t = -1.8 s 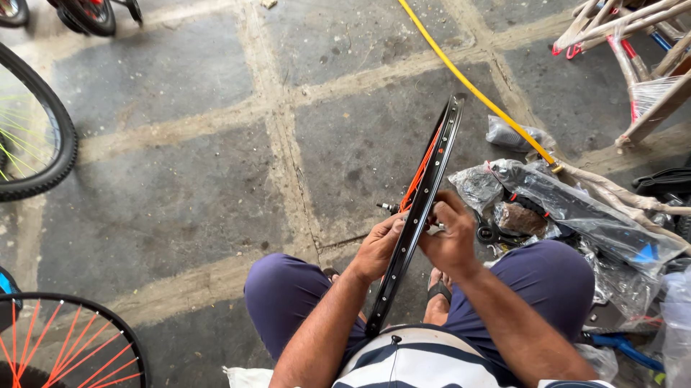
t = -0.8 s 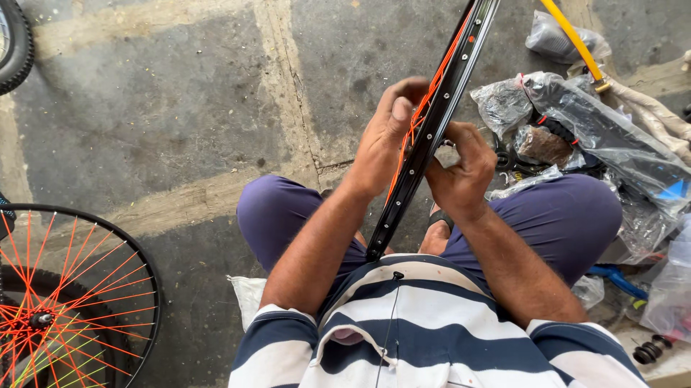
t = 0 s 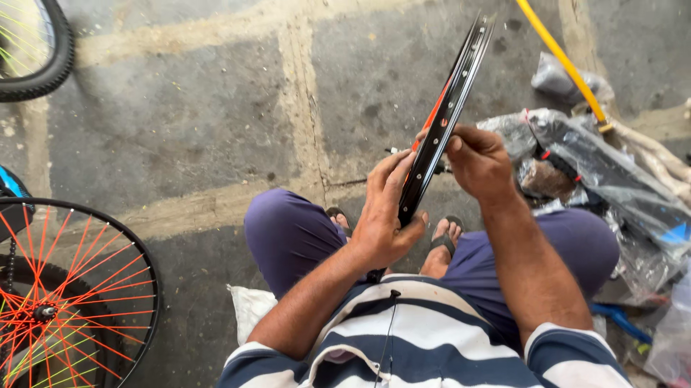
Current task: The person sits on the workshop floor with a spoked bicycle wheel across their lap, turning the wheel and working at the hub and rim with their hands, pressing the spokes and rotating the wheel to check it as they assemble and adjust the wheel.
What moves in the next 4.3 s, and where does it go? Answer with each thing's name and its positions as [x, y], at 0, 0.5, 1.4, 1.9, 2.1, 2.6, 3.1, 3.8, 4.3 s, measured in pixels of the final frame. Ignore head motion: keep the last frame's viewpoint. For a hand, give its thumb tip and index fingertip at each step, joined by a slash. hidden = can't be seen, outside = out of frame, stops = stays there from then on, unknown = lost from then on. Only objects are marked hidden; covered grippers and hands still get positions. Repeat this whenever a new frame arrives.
black bicycle wheel with orange spokes: [432, 151] [421, 147] [432, 150] [431, 150] [436, 148] [433, 150] [451, 146] [450, 147] [444, 152]
small metal spoke wrench: [450, 151] [445, 145] [443, 166] [455, 146] [456, 148] [457, 152] [460, 160] [465, 173] [461, 179]
left hand: [418, 218]/[410, 155] [428, 201]/[409, 139] [438, 202]/[418, 142] [441, 204]/[418, 144] [445, 208]/[423, 146] [443, 205]/[419, 144] [446, 220]/[427, 162] [442, 231]/[425, 168] [437, 216]/[437, 147]
right hand: [454, 145]/[440, 131] [422, 135]/[437, 129] [444, 144]/[445, 136] [430, 147]/[439, 131] [426, 137]/[456, 142] [450, 152]/[454, 136] [466, 164]/[431, 147] [437, 155]/[464, 143] [452, 186]/[469, 161]

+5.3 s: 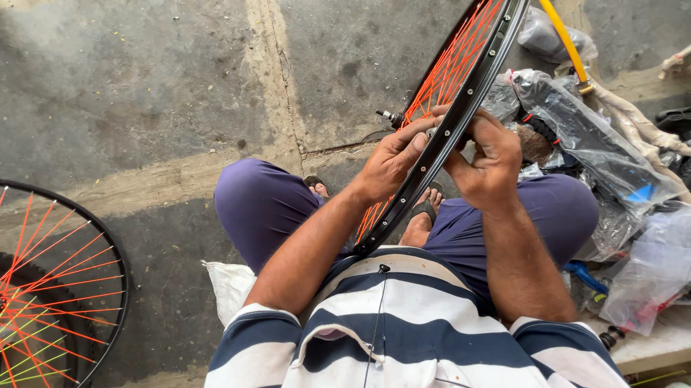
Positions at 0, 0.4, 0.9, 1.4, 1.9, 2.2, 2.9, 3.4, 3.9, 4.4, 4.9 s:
black bicycle wheel with orange spokes: [441, 122] [440, 121] [440, 122] [439, 121] [436, 122] [440, 121] [441, 122] [425, 116] stops
small metal spoke wrench: [466, 145] [470, 146] [465, 149] [469, 147] [468, 149] [473, 148] [463, 148] [450, 144] [437, 140] hidden hidden
left hand: [420, 136]/[444, 127] [420, 125]/[451, 137] [422, 149]/[445, 133] [425, 131]/[449, 127] [417, 136]/[444, 133] [432, 123]/[457, 138] [418, 144]/[439, 127] [411, 116]/[438, 116] [424, 178]/[400, 108] [437, 194]/[387, 104] [433, 187]/[395, 106]
right hand: [436, 145]/[439, 126] [432, 156]/[434, 116] [428, 142]/[445, 124] [430, 151]/[433, 117] [434, 148]/[449, 130] [437, 159]/[437, 114] [422, 138]/[456, 140] [429, 153]/[429, 123] [424, 149]/[430, 129] [434, 139]/[425, 107] [411, 154]/[412, 109]

